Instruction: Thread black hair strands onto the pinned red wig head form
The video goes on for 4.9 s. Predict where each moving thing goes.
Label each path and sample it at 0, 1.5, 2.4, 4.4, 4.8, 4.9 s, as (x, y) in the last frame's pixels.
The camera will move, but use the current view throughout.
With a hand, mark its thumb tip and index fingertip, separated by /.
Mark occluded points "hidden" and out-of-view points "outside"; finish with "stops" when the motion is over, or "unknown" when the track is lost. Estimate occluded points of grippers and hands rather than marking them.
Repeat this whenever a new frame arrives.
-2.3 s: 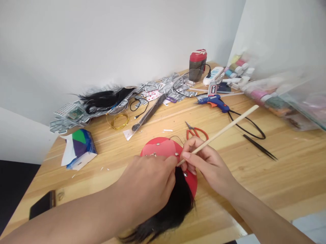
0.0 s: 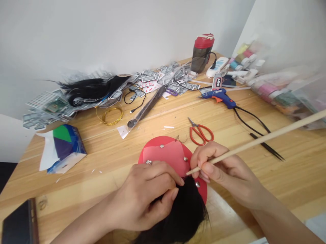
long wooden hair-hooking needle: (257, 142) (238, 139) (258, 151) (251, 136) (279, 140) (286, 143)
left hand: (173, 186)/(177, 198) (172, 179)/(170, 190) (171, 176)/(169, 189) unknown
right hand: (200, 163)/(201, 175) (199, 158)/(196, 169) (198, 169)/(193, 182) (203, 154)/(204, 164) (229, 127)/(228, 133) (241, 117)/(237, 122)

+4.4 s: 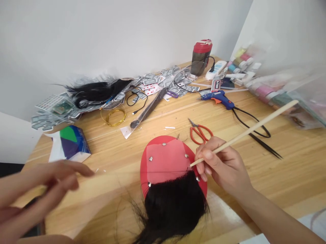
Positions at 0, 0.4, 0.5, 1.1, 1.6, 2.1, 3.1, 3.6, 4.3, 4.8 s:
long wooden hair-hooking needle: (244, 133) (269, 136) (277, 139) (272, 180) (259, 166) (257, 182) (259, 176) (260, 148) (252, 142) (248, 141)
right hand: (202, 150)/(203, 160) (225, 125)/(225, 131) (236, 117)/(233, 121) (223, 145)/(212, 136) (200, 162)/(195, 164) (199, 175)/(207, 180) (196, 171)/(205, 178) (196, 161)/(201, 168) (192, 159)/(199, 162) (193, 160)/(199, 161)

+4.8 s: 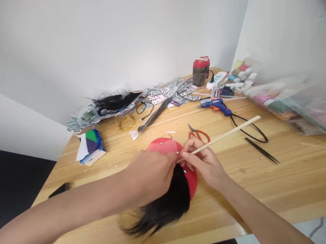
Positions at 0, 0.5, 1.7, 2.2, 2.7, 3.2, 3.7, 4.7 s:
long wooden hair-hooking needle: (219, 138) (216, 136) (212, 137) (222, 141) (212, 136) (221, 143) (215, 136) (216, 134)
left hand: (170, 162)/(170, 168) (167, 167)/(169, 170) (158, 166)/(164, 175) (158, 168)/(163, 177) (154, 159)/(159, 171) (153, 157)/(160, 168) (158, 162)/(161, 174) (107, 133)/(107, 146)
right hand: (178, 152)/(185, 155) (179, 151)/(185, 153) (182, 150)/(185, 157) (184, 156)/(186, 161) (182, 151)/(186, 158) (181, 156)/(182, 163) (181, 152)/(187, 160) (185, 144)/(192, 152)

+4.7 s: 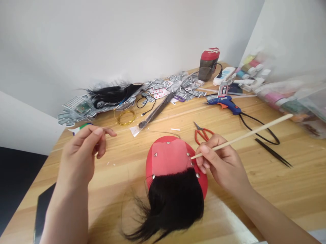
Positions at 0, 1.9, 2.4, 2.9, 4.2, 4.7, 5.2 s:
long wooden hair-hooking needle: (242, 136) hidden hidden hidden (252, 176) (253, 175) (246, 185)
left hand: (107, 129)/(106, 145) (172, 185)/(177, 195) (185, 204)/(183, 208) (183, 206)/(182, 214) (158, 175)/(165, 171) (184, 201)/(183, 204) (184, 204)/(183, 207)
right hand: (201, 146)/(207, 155) (171, 237)/(161, 235) (282, 182)/(257, 176) unknown

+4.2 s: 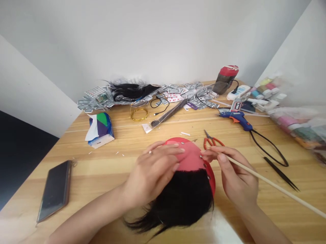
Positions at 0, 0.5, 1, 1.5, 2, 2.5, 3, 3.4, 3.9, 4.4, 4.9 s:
long wooden hair-hooking needle: (267, 182) (268, 181) (260, 189) (261, 189) (263, 187) (264, 162) (270, 149) (265, 148) (258, 145) (253, 145) (248, 146)
left hand: (177, 166)/(183, 164) (195, 196)/(193, 199) (196, 198)/(193, 201) (197, 199)/(193, 201) (197, 199)/(193, 201) (197, 194)/(196, 197) (197, 168)/(190, 181) (193, 167)/(190, 175) (177, 180)/(183, 183) (194, 183)/(186, 187) (186, 174)/(187, 185)
right hand: (219, 153)/(212, 148) (211, 166)/(216, 166) (210, 170)/(216, 175) (210, 170)/(215, 178) (209, 169)/(216, 176) (211, 159)/(213, 166) (214, 155)/(212, 166) (215, 155)/(212, 165) (216, 153)/(213, 162) stops

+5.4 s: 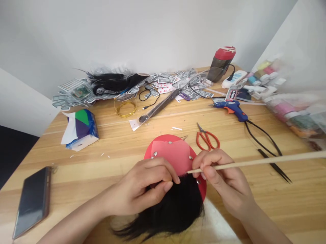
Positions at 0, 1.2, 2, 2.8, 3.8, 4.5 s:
long wooden hair-hooking needle: (257, 162) (258, 155) (252, 148) (259, 169) (259, 153) (266, 146)
left hand: (169, 184)/(170, 198) (173, 186)/(175, 200) (173, 183)/(175, 197) (172, 177)/(175, 188) (176, 182)/(176, 195) (177, 182)/(179, 195)
right hand: (205, 165)/(201, 173) (207, 163)/(202, 172) (206, 158)/(203, 165) (202, 168)/(195, 179) (204, 165)/(201, 175) (204, 161)/(202, 172)

